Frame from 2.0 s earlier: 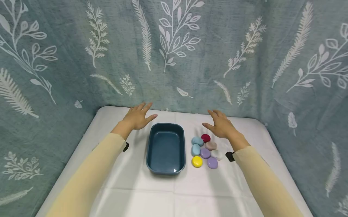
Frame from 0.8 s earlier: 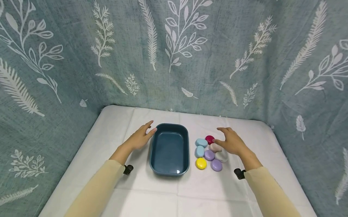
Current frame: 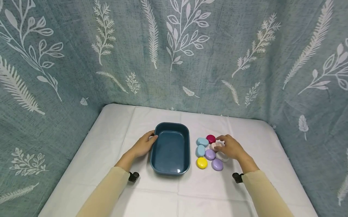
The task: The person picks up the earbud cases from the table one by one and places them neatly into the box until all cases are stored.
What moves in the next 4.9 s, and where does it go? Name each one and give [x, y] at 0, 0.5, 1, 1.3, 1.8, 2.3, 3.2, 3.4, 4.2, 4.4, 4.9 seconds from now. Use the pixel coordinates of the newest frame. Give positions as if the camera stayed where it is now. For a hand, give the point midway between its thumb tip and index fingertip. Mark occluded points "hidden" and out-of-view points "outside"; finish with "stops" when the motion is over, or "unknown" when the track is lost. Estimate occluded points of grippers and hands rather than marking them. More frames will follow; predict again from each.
pale pink earbud case: [216, 146] [216, 147] [216, 146] [216, 147] [217, 145] [216, 142] [202, 137] [199, 138] [187, 143] [185, 144] [182, 148]
right hand: [217, 142] [216, 143] [216, 144] [216, 144] [217, 141] [217, 139] [202, 135] [199, 137] [188, 141] [186, 143] [182, 147]

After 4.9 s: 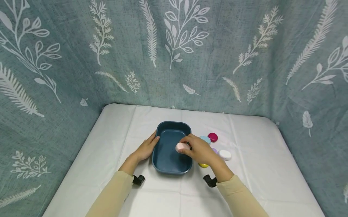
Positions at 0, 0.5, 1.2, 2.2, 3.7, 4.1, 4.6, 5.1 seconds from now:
pale pink earbud case: [183, 148] [180, 153] [178, 159] [178, 162] stops
right hand: [183, 146] [180, 151] [178, 157] [179, 160] [197, 146] [206, 145] [216, 145] [220, 149]

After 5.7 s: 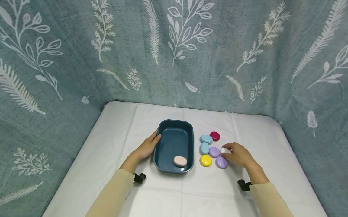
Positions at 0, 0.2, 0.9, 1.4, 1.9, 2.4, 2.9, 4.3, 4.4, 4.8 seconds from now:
white earbud case: [226, 153] [226, 152] [227, 150] [226, 148] [220, 144] [215, 141] [206, 139] [186, 141] [185, 142] [183, 144]
right hand: [224, 150] [224, 149] [226, 145] [225, 143] [221, 140] [214, 138] [205, 137] [186, 139] [185, 140] [183, 142]

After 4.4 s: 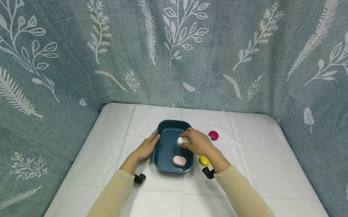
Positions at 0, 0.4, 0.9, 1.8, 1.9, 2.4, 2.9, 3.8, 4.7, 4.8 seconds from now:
white earbud case: [183, 142] [181, 144] [180, 147] stops
right hand: [184, 139] [181, 141] [180, 145] [180, 146] [180, 146] [181, 145] [183, 143] [194, 134] [203, 135] [204, 136]

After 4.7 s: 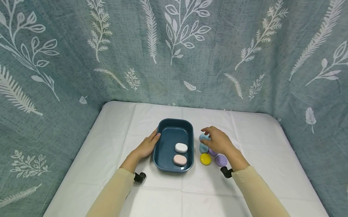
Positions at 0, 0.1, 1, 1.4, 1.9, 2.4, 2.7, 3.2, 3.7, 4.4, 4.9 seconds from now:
light blue earbud case: [204, 147] [204, 147] [204, 147] [204, 146] [203, 146] [202, 146] [202, 145] [202, 145] [202, 144] [203, 138] [201, 134]
right hand: [204, 135] [205, 136] [205, 142] [205, 143] [204, 144] [203, 144] [202, 144] [202, 144] [203, 142] [203, 137] [202, 133]

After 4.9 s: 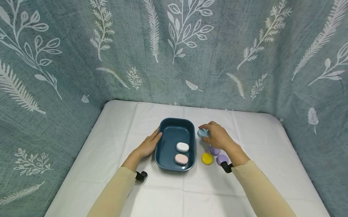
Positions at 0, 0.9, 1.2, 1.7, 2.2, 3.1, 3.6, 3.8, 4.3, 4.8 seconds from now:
light blue earbud case: [203, 133] [195, 129] [192, 129] [188, 130] [185, 132] [183, 136] stops
right hand: [204, 132] [196, 128] [192, 127] [188, 129] [186, 132] stops

